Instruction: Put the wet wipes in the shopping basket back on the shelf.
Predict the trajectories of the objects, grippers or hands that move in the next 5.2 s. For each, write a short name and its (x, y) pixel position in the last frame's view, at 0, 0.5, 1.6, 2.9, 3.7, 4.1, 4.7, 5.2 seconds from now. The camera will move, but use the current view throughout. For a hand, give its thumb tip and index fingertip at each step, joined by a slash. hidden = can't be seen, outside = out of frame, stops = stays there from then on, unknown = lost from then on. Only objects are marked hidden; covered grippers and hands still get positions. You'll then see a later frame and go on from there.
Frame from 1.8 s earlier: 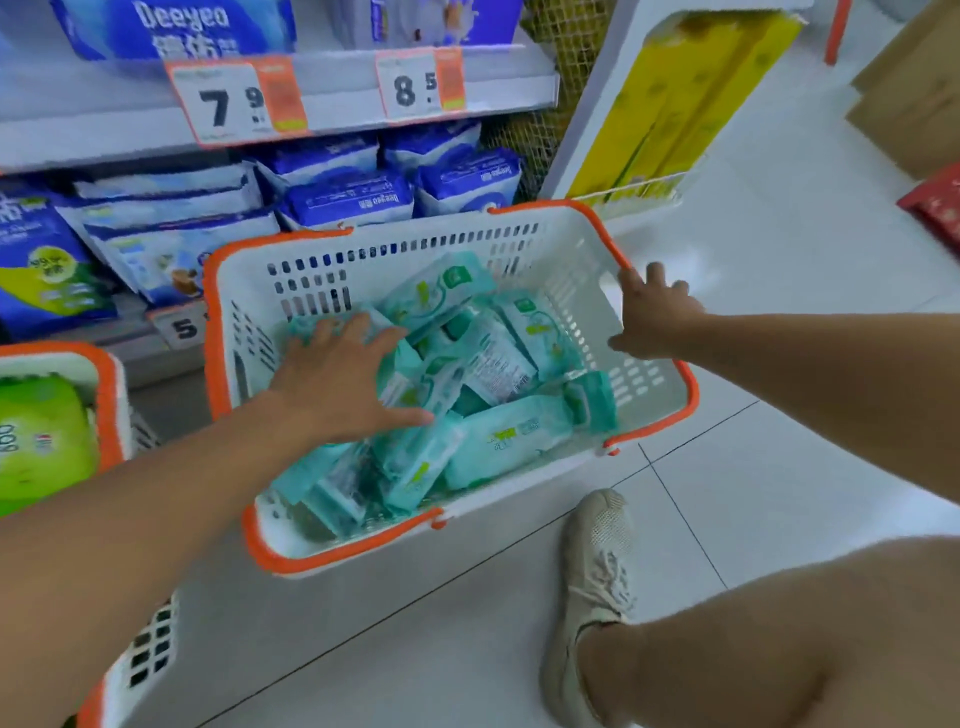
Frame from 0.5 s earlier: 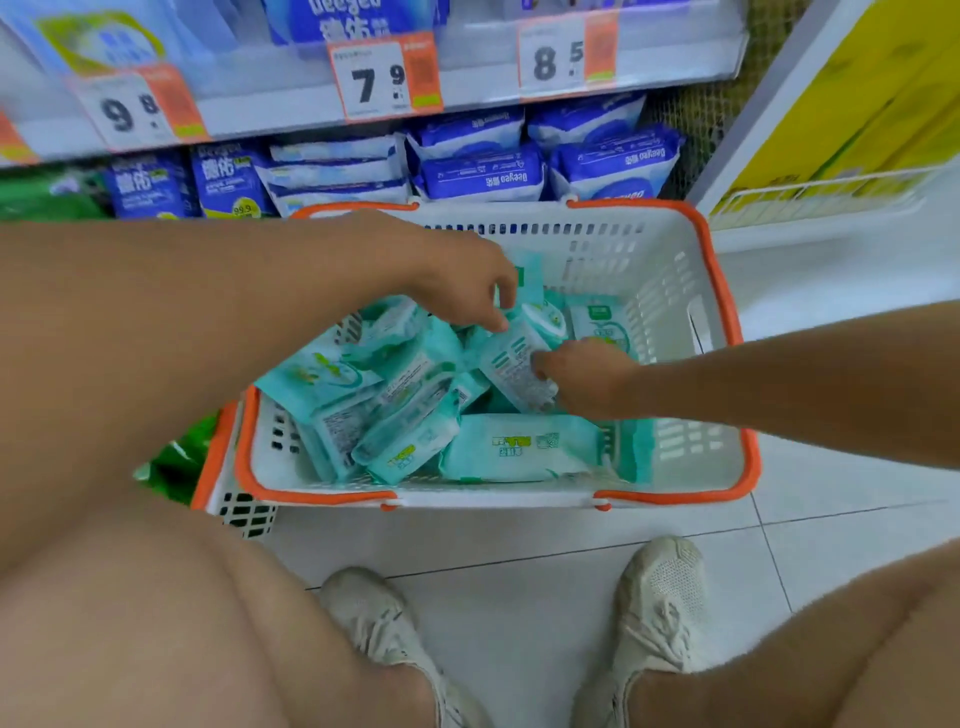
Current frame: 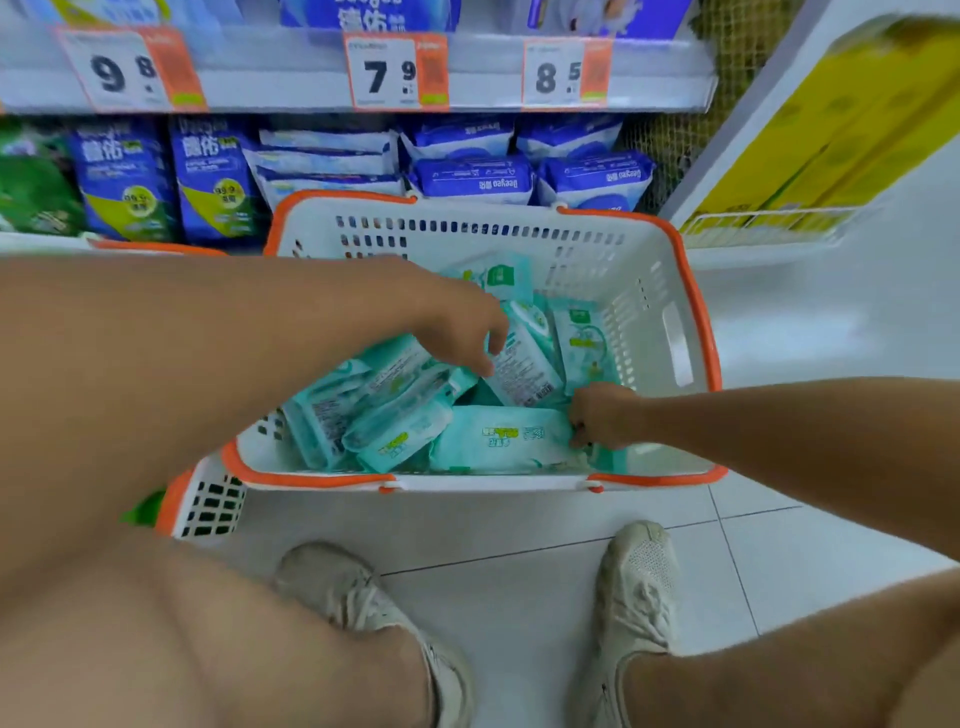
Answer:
large teal wet wipes pack: (507, 440) (641, 237) outside hidden hidden outside stops
slim teal wet wipes pack: hidden hidden hidden (443, 350) (382, 207) outside outside outside
slim teal wet wipes pack: (521, 365) hidden hidden (524, 366) (549, 131) outside outside outside
left hand: (502, 367)/(499, 345) (428, 272)/(478, 179) outside (459, 403)/(425, 329) (345, 110)/(369, 130) outside outside outside
right hand: (577, 443)/(587, 436) (659, 194)/(661, 215) outside (536, 371)/(558, 317) (538, 182)/(524, 143) outside outside outside

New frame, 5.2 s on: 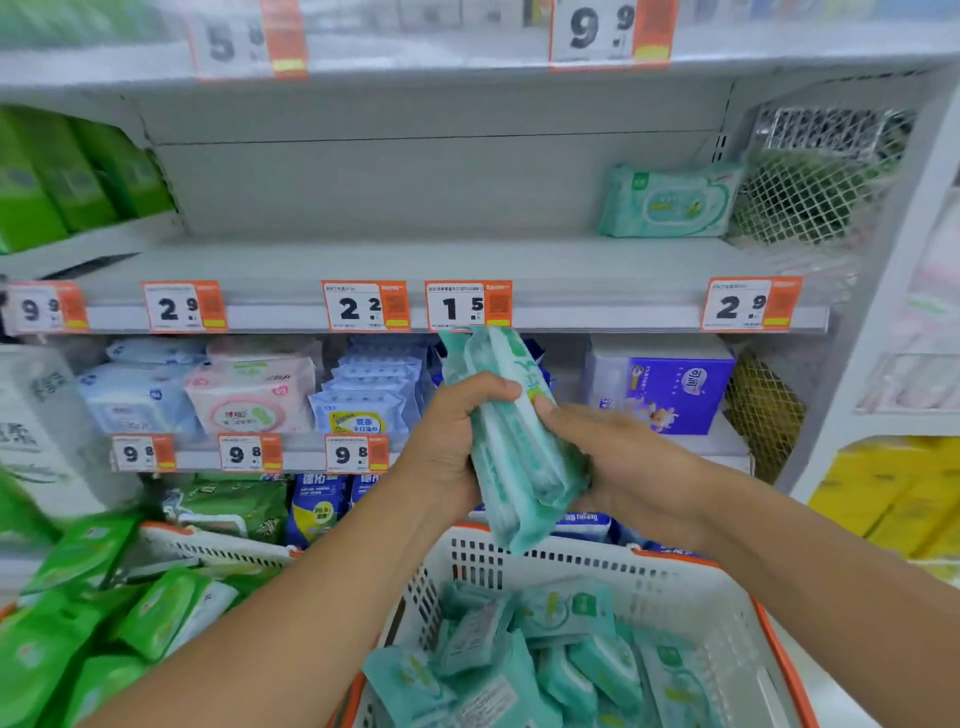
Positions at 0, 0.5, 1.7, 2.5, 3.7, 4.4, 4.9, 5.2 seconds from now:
slim teal wet wipes pack: (501, 447) (556, 259) (584, 183) stops
slim teal wet wipes pack: (528, 428) (577, 253) (588, 192) stops
large teal wet wipes pack: hidden hidden hidden hidden outside (661, 665) (672, 397) (705, 243)
left hand: (529, 394)/(550, 379) (585, 237)/(589, 255) (577, 210)/(559, 208) (623, 243)/(623, 247) outside (593, 631)/(603, 659) (606, 401)/(580, 352) (633, 290)/(604, 223)
right hand: (527, 405)/(506, 419) (576, 274)/(559, 268) (619, 233)/(630, 222) (678, 228)/(682, 250) outside (680, 607)/(728, 619) (708, 387)/(695, 356) (733, 289)/(729, 234)

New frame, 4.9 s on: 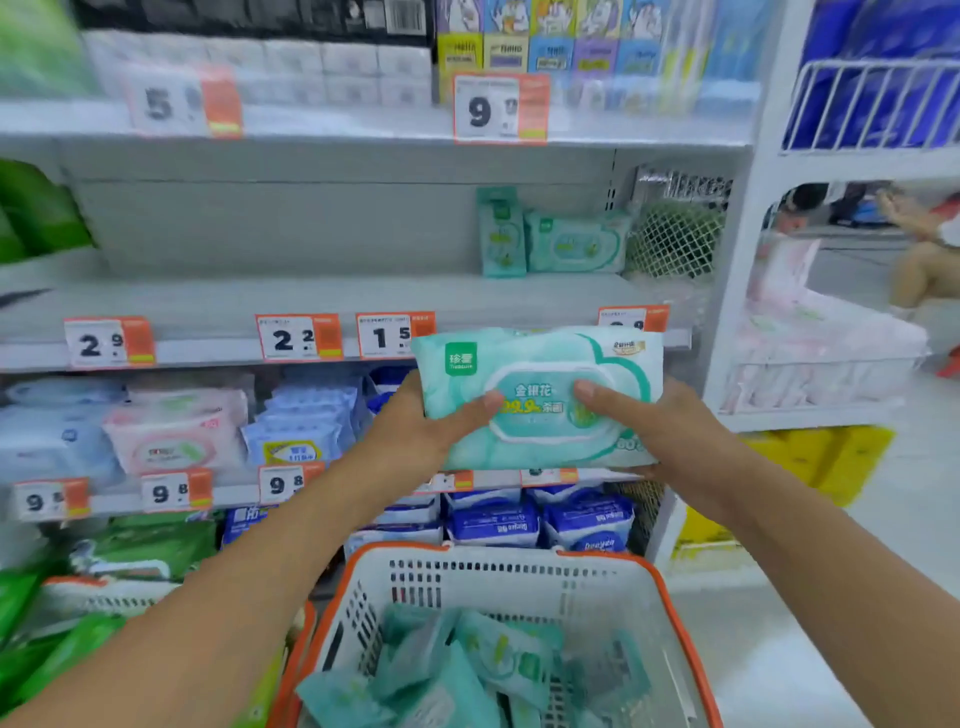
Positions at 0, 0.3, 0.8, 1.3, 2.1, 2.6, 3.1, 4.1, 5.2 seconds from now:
large teal wet wipes pack: (540, 398) (562, 287) (585, 259) (577, 248) (568, 252) stops
large teal wet wipes pack: hidden hidden hidden hidden hidden outside outside (476, 578) (585, 244)
left hand: (501, 407)/(485, 370) (523, 320)/(501, 266) (559, 289)/(531, 239) (522, 283)/(502, 269) (512, 274)/(498, 278) outside/(393, 673) outside/(423, 710) (498, 550)/(483, 508) (507, 339)/(486, 303)
right hand: (575, 392)/(573, 370) (594, 317)/(595, 275) (567, 288)/(581, 225) (564, 271)/(576, 215) (550, 248)/(558, 227) outside/(505, 682) outside (457, 507)/(448, 488) (567, 269)/(577, 222)

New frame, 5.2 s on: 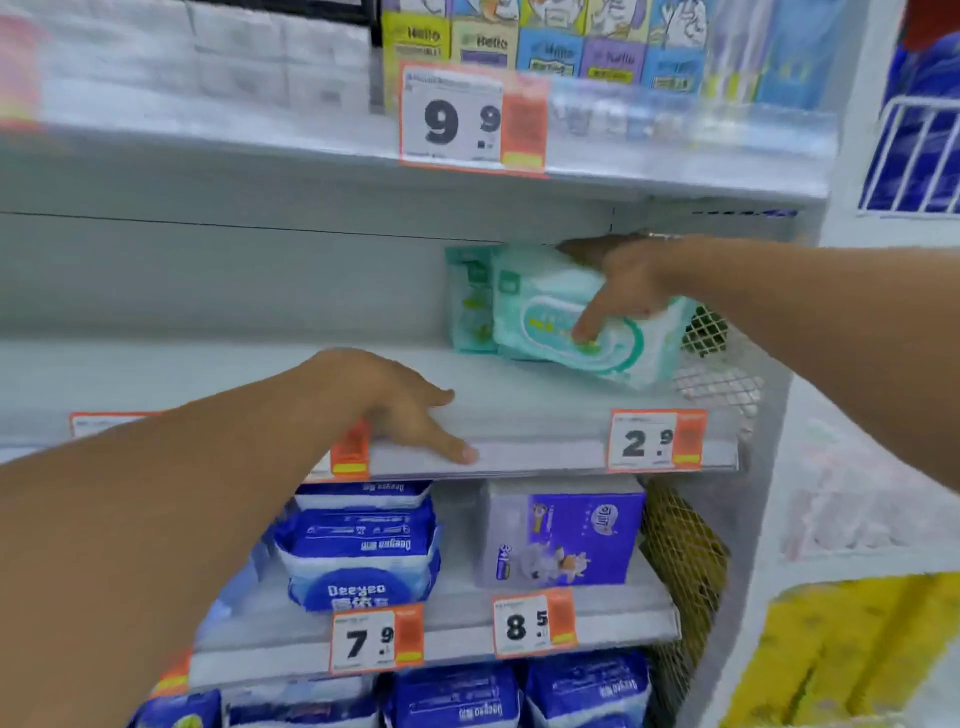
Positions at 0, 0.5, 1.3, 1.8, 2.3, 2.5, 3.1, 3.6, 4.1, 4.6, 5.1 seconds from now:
large teal wet wipes pack: (588, 318) (592, 344) (628, 336) stops
left hand: (478, 456)/(451, 392) (484, 457)/(458, 425) (456, 445)/(436, 399) outside outside outside outside outside outside outside outside
right hand: (566, 352)/(575, 288) (563, 374)/(520, 278) (495, 412)/(482, 400) outside outside outside outside outside outside outside outside

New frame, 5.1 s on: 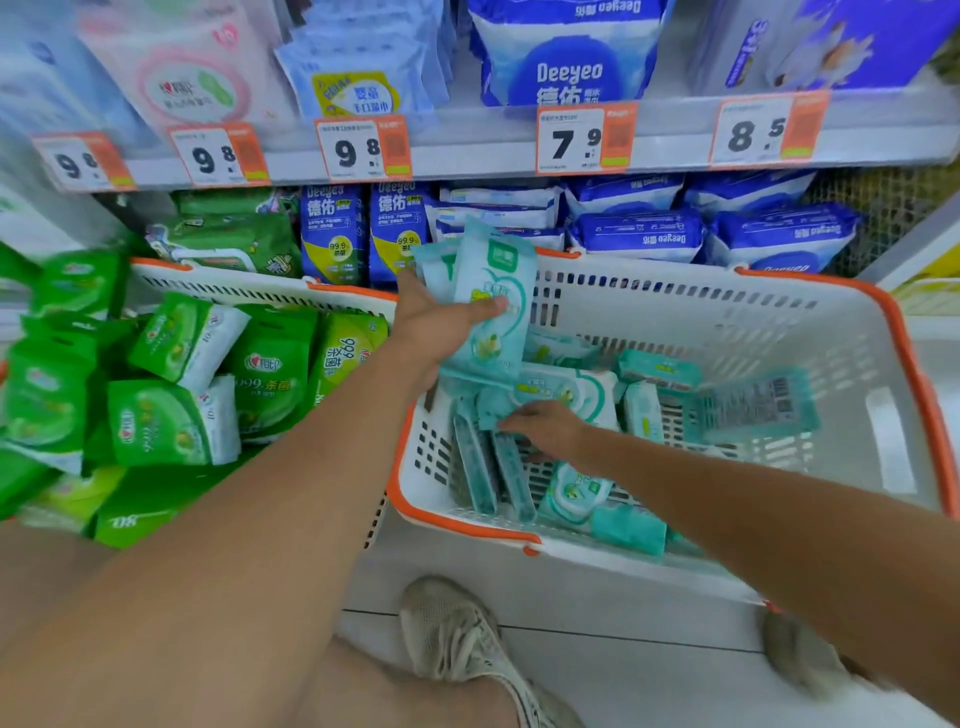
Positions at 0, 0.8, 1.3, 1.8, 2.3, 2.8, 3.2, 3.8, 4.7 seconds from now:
slim teal wet wipes pack: (444, 288) outside outside outside outside outside outside hidden hidden
slim teal wet wipes pack: (458, 293) outside outside outside outside outside outside hidden hidden
slim teal wet wipes pack: (492, 305) outside outside outside outside outside outside hidden hidden
slim teal wet wipes pack: (509, 458) outside hidden outside outside outside outside hidden hidden
large teal wet wipes pack: (558, 398) (558, 398) hidden hidden hidden hidden hidden (579, 401) (575, 367)
left hand: (513, 296)/(439, 273) outside outside outside outside outside outside (572, 433)/(546, 377) (512, 335)/(500, 362)
right hand: (498, 422)/(508, 424) outside unknown

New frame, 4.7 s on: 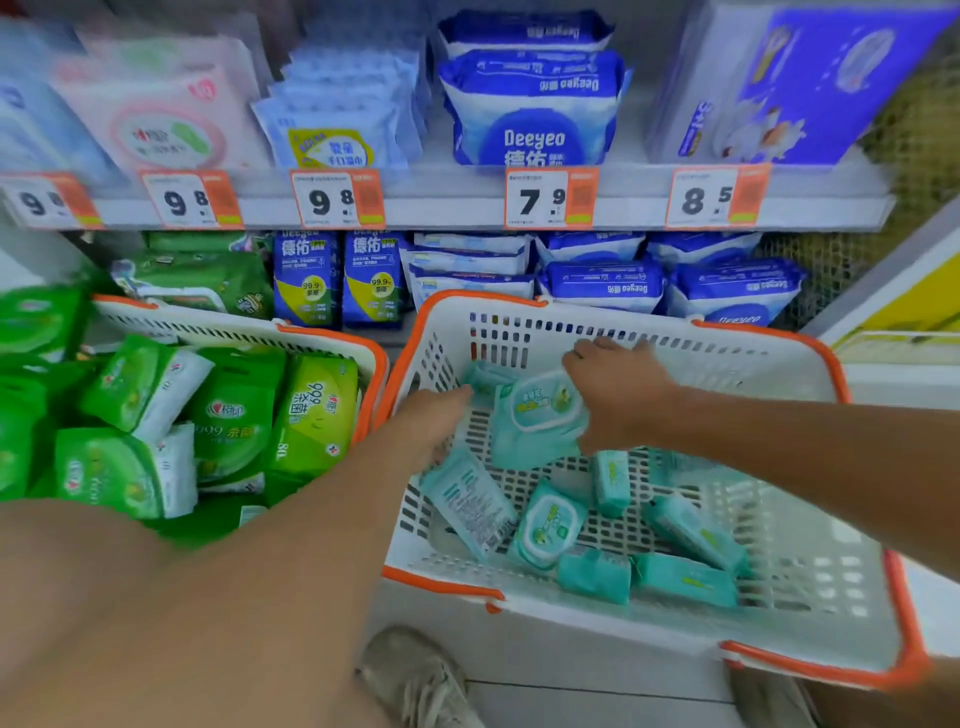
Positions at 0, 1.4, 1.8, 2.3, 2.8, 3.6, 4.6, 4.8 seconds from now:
large teal wet wipes pack: (540, 416) outside outside hidden hidden hidden hidden hidden
mini teal wet wipes pack: (610, 480) (610, 480) (610, 480) (610, 480) (610, 480) (502, 440) (532, 443) (534, 419)
mini teal wet wipes pack: (696, 534) (696, 534) (696, 534) (696, 534) (693, 525) (576, 457) (577, 454) (577, 429)
mini teal wet wipes pack: (686, 579) (686, 579) (686, 579) (686, 579) (686, 579) (686, 579) (676, 576) (692, 549)
left hand: (480, 382)/(469, 407) outside outside (544, 458)/(532, 428) (537, 497)/(508, 477) (500, 439)/(496, 434) (596, 438)/(536, 421) (597, 408)/(535, 396)
right hand: (582, 445)/(575, 369) outside outside (639, 416)/(647, 382) (670, 528)/(679, 501) (562, 489)/(596, 461) (686, 609)/(664, 565) (689, 544)/(678, 529)

